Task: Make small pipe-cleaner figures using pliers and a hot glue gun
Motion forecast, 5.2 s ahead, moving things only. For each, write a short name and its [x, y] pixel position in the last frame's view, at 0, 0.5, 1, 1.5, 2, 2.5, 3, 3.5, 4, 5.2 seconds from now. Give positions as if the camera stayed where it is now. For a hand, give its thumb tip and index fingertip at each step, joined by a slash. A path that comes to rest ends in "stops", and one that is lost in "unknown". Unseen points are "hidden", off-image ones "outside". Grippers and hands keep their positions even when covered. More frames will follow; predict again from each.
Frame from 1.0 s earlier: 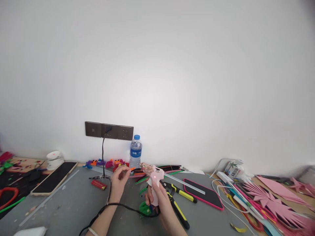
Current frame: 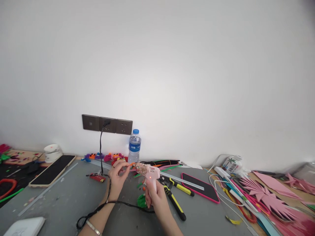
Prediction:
pink hot glue gun: [151, 174] [154, 174] [109, 173] [57, 188] [58, 193] stops
small orange pipe-cleaner piece: [133, 165] [132, 164] [136, 169] [140, 174] [136, 169] [136, 169] [138, 170] [140, 171] [141, 174] [145, 182]
tiny orange pipe-cleaner piece: [143, 190] [143, 190] [143, 190] [143, 190] [143, 190] [143, 190] [145, 186] [148, 182] [150, 178] [146, 182]
right hand: [147, 179]/[143, 186] [150, 177]/[148, 188] [108, 187]/[110, 178] [45, 220]/[69, 179] outside/[60, 219] [147, 184]/[147, 186] [147, 187]/[145, 189] [147, 186]/[144, 188] [152, 175]/[151, 179] [149, 179]/[147, 183]

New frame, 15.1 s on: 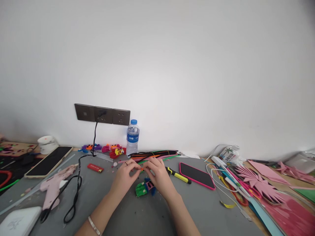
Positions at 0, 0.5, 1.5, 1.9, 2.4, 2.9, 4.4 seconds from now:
green pipe-cleaner figure: [146, 187] [146, 187] [146, 187] [148, 187] [135, 157] [136, 158] [137, 159]
small orange pipe-cleaner piece: [142, 168] [142, 169] [149, 162] [152, 159] [161, 154] [140, 162] [137, 164]
left hand: [138, 168]/[140, 170] [139, 168]/[140, 171] [138, 166]/[141, 172] [144, 199]/[142, 188] [134, 164]/[128, 165] [137, 166]/[130, 169] [137, 166]/[131, 169]
right hand: [145, 166]/[144, 170] [146, 166]/[144, 170] [152, 160]/[153, 164] [156, 157]/[157, 161] [163, 154]/[163, 157] [144, 162]/[144, 168] [142, 163]/[142, 168]

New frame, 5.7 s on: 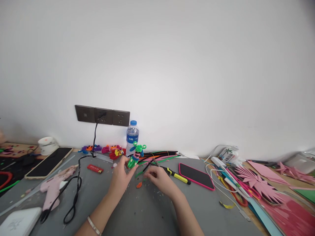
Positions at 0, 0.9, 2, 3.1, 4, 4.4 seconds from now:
green pipe-cleaner figure: [135, 155] [149, 165] [151, 173] [136, 152] [136, 155] [136, 155]
left hand: [136, 164]/[129, 166] [146, 177]/[143, 169] [149, 188]/[152, 180] [138, 164]/[138, 161] stops
right hand: [146, 173]/[144, 179] [154, 159]/[152, 155] [155, 162]/[151, 159] [164, 159]/[159, 167] [44, 208]/[65, 179] [44, 215]/[66, 179]

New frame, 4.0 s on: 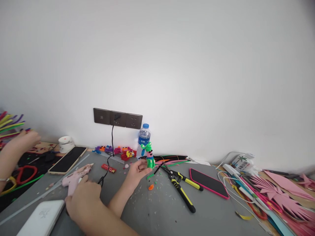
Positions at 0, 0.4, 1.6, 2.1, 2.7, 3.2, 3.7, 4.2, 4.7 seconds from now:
pink hot glue gun: [74, 180] [75, 177] [139, 155] [176, 168] [170, 169] stops
green pipe-cleaner figure: [149, 156] [149, 156] hidden [147, 152] [147, 150] [148, 152] [147, 151] stops
right hand: [67, 200]/[83, 176] [67, 207]/[83, 175] [141, 175]/[136, 180] [176, 174]/[165, 177] [168, 176]/[161, 180] stops

